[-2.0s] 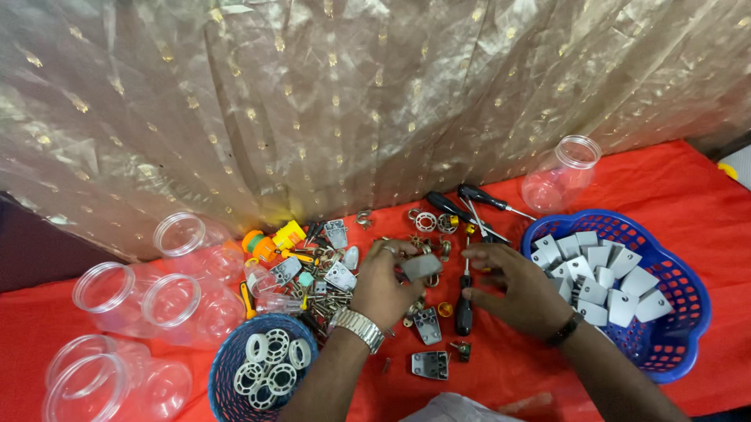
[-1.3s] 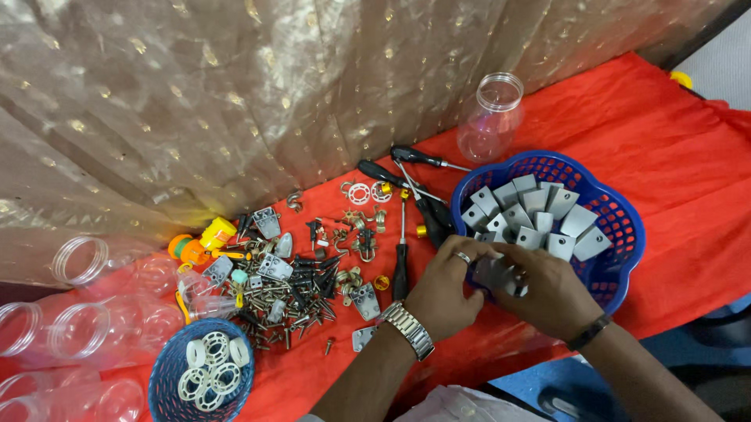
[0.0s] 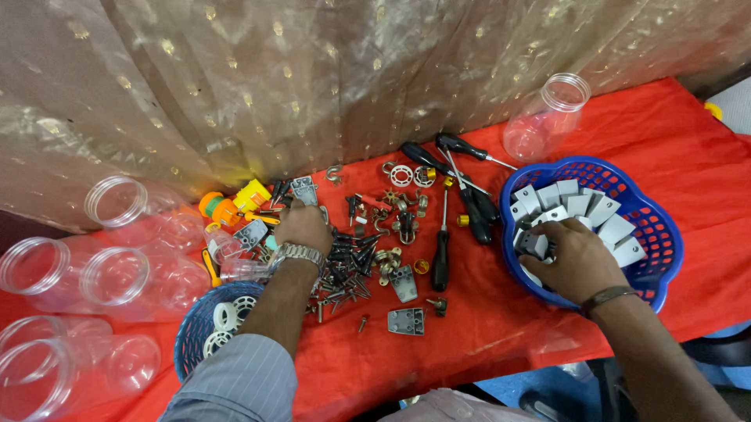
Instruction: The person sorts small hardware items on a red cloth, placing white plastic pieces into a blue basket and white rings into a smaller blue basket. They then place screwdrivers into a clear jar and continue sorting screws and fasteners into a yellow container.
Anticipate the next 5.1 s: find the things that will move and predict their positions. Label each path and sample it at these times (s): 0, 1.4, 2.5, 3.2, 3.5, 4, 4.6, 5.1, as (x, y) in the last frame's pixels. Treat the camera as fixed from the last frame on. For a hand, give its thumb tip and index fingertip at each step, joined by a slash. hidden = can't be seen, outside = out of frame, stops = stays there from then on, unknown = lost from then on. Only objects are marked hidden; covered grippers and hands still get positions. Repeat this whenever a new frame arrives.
small white plastic piece: (323, 215) (542, 270) (568, 219) hidden hidden hidden hidden hidden
grey plastic bracket: (311, 242) (311, 242) (311, 242) (318, 235) (321, 232) (321, 234) (341, 220) (485, 258)
left hand: (328, 227)/(316, 219) (545, 277)/(527, 279) (432, 246)/(416, 242) (336, 243)/(321, 221) (321, 239)/(318, 220) (313, 229)/(309, 219) (316, 220)/(314, 208) (439, 274)/(438, 266)
right hand: (525, 262)/(537, 234) (552, 297)/(551, 261) (562, 220)/(570, 205) (595, 241)/(601, 233) (580, 237)/(595, 235) (581, 218)/(596, 218) (352, 229)/(351, 210) (483, 278)/(477, 239)

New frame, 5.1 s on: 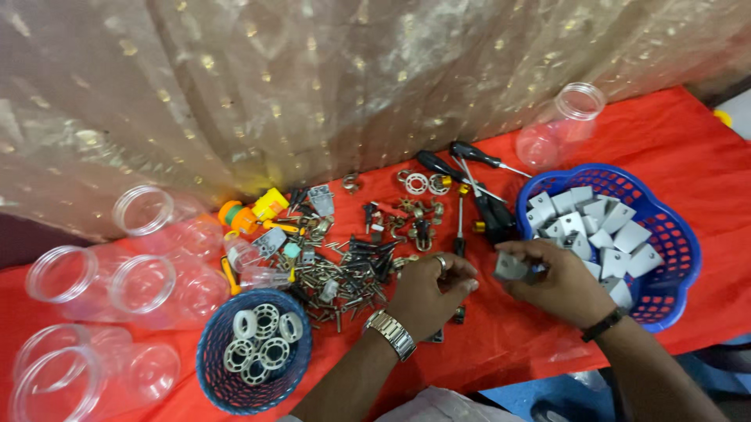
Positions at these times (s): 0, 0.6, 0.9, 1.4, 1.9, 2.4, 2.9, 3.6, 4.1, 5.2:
grey plastic bracket: (512, 267) (667, 272) hidden hidden hidden hidden hidden hidden hidden hidden
grey plastic bracket: (320, 200) (320, 200) (320, 200) (338, 201) (355, 201) (361, 201) (454, 219) (545, 240) (651, 268) hidden
left hand: (472, 283)/(470, 275) (516, 274)/(512, 268) (424, 233)/(417, 227) (348, 197)/(339, 174) (346, 207)/(346, 189) (350, 202)/(351, 194) (442, 224)/(444, 214) (538, 241)/(542, 233) (656, 265)/(666, 259) (463, 275)/(457, 260)
right hand: (513, 287)/(505, 248) (639, 275)/(674, 268) (629, 253)/(654, 246) (587, 256)/(598, 247) (536, 271)/(543, 261) (639, 278)/(640, 269) (649, 273)/(657, 274) (654, 285)/(659, 274) (667, 245)/(630, 267) (604, 227)/(613, 210)

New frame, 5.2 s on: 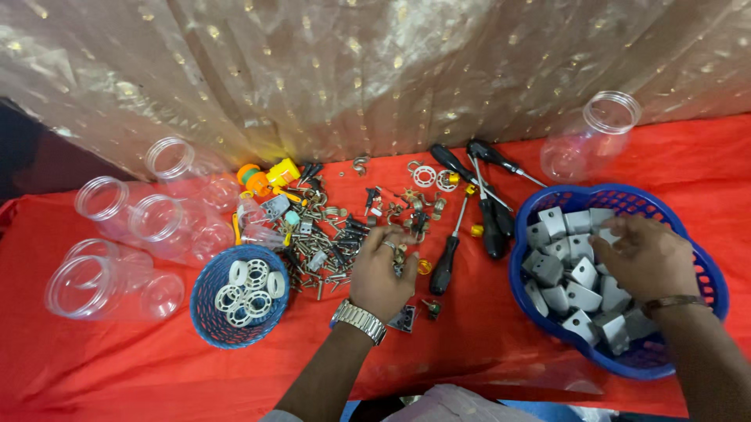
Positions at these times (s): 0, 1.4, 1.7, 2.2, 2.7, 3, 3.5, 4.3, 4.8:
grey plastic bracket: (276, 207) hidden (326, 202) (481, 276) (620, 293) hidden hidden hidden hidden
grey plastic bracket: (402, 273) (402, 273) (402, 273) (402, 273) (402, 273) (402, 273) (402, 273) (412, 262) (414, 252)
grey plastic bracket: (402, 318) (402, 318) (402, 318) (402, 318) (402, 318) (402, 318) (395, 307) (372, 282) (363, 279)
left hand: (414, 256)/(410, 241) (273, 209)/(263, 181) (326, 207)/(318, 192) (490, 286)/(491, 276) (522, 294)/(507, 273) (454, 285)/(442, 275) (407, 329)/(390, 303) (364, 317)/(355, 277) (379, 325)/(374, 284)
right hand: (594, 241)/(610, 225) (377, 258)/(381, 245) (388, 260)/(392, 237) (488, 303)/(491, 266) (600, 296)/(633, 292) (591, 289)/(629, 282) (454, 274)/(463, 260) (417, 259)/(423, 246) (408, 270)/(418, 252)

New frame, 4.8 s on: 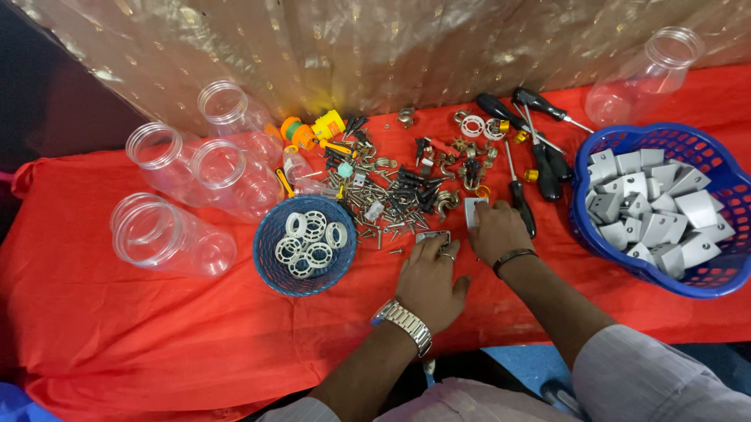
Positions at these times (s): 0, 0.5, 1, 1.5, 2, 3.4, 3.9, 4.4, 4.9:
grey plastic bracket: (474, 212) (468, 216) (471, 215) (520, 214) (636, 226) hidden hidden hidden hidden
grey plastic bracket: (433, 239) (431, 249) (431, 249) (431, 249) (431, 249) (417, 250) (422, 243) stops
small white plastic piece: (374, 211) (374, 211) (374, 211) (374, 211) (374, 211) hidden hidden (519, 217) (651, 214)
left hand: (464, 281)/(454, 241) (503, 276)/(481, 235) (520, 265)/(497, 227) (524, 230)/(503, 202) (616, 225)/(621, 226) (366, 226)/(362, 202) (399, 201)/(390, 184) (509, 214)/(510, 190) (563, 219)/(546, 199)
right hand: (472, 230)/(482, 211) (475, 235)/(466, 197) (480, 232)/(472, 201) (521, 226)/(523, 208) (629, 244)/(643, 207) (403, 257)/(394, 243) (462, 237)/(459, 214) (518, 234)/(525, 200) (646, 237)/(672, 213)

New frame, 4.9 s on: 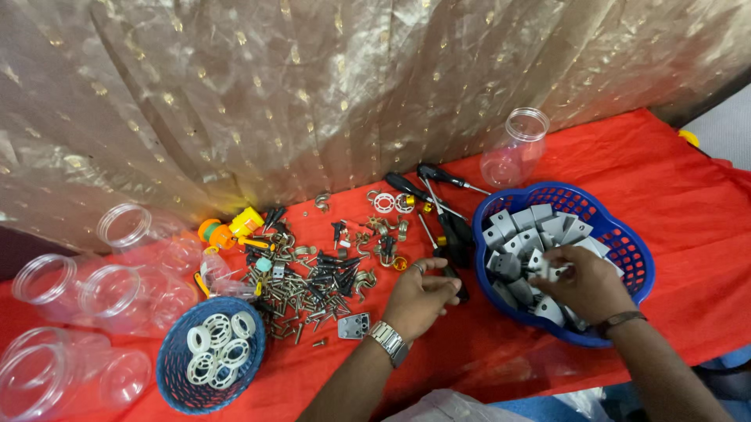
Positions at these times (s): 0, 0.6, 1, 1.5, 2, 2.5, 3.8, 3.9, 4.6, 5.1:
small blue woven basket: (210, 355) (210, 355) (210, 355) (210, 355) (210, 355) (210, 355) (213, 351) (212, 354) (238, 346) (241, 336)
small yellow cap: (410, 199) (410, 199) (410, 199) (410, 199) (410, 199) (410, 199) (410, 199) (410, 199) (385, 206) (318, 255)
pile of screws and fasteners: (313, 286) (313, 286) (313, 286) (291, 273) (249, 275) (260, 276) (153, 303) (150, 304) (91, 312) (91, 312)
left hand: (454, 284)/(443, 265) (386, 308)/(373, 294) (328, 295)/(316, 284) (306, 314)/(281, 293) (272, 285)/(253, 261) (277, 268)/(250, 234) (150, 397)/(138, 391) (148, 402)/(140, 396) (169, 397)/(161, 388) (174, 386)/(167, 378)
right hand: (534, 285)/(550, 261) (565, 274)/(572, 246) (459, 230)/(463, 218) (361, 279)/(361, 239) (306, 293)/(287, 262) (325, 292)/(306, 266) (272, 317)/(261, 301) (283, 302)/(276, 288) (388, 211)/(382, 198) (373, 212)/(373, 204)

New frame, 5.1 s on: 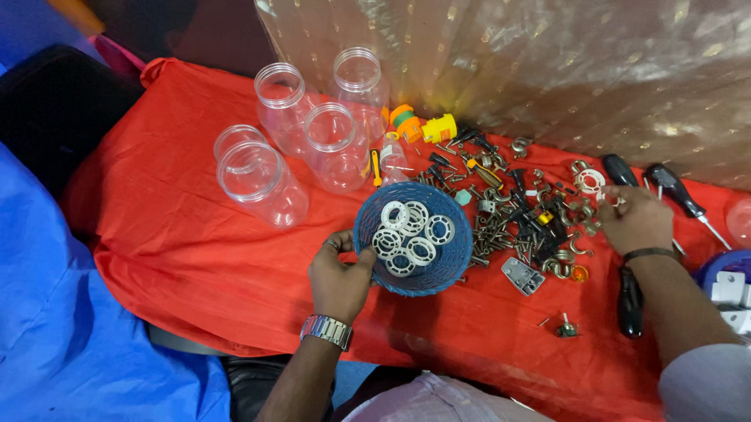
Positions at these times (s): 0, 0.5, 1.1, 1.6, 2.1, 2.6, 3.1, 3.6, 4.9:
small blue woven basket: (413, 238) (441, 229) (473, 219) (453, 214) (457, 202) (460, 204) (434, 195) (427, 248) (433, 274)
white plastic ring: (610, 199) (621, 212) (484, 206) hidden hidden hidden hidden hidden hidden
white plastic ring: (590, 181) (590, 181) (590, 181) (604, 186) (628, 172) (459, 183) stops
clear plastic jar: (740, 220) (740, 220) (740, 220) (740, 220) (740, 220) (740, 220) outside (631, 137) (346, 204)
left hand: (369, 248)/(361, 237) (401, 233)/(389, 222) (436, 218)/(423, 205) (413, 214)/(403, 201) (421, 199)/(409, 190) (421, 204)/(409, 191) (396, 198)/(383, 185) (381, 241)/(375, 223) (400, 292)/(385, 287)
right hand: (602, 201)/(607, 193) (599, 219)/(621, 201) (490, 225)/(488, 210) (594, 205)/(608, 194) (607, 193)/(626, 185) (562, 195)/(574, 178) (665, 217)/(679, 212) (628, 171)/(640, 163) (584, 309)/(597, 288)

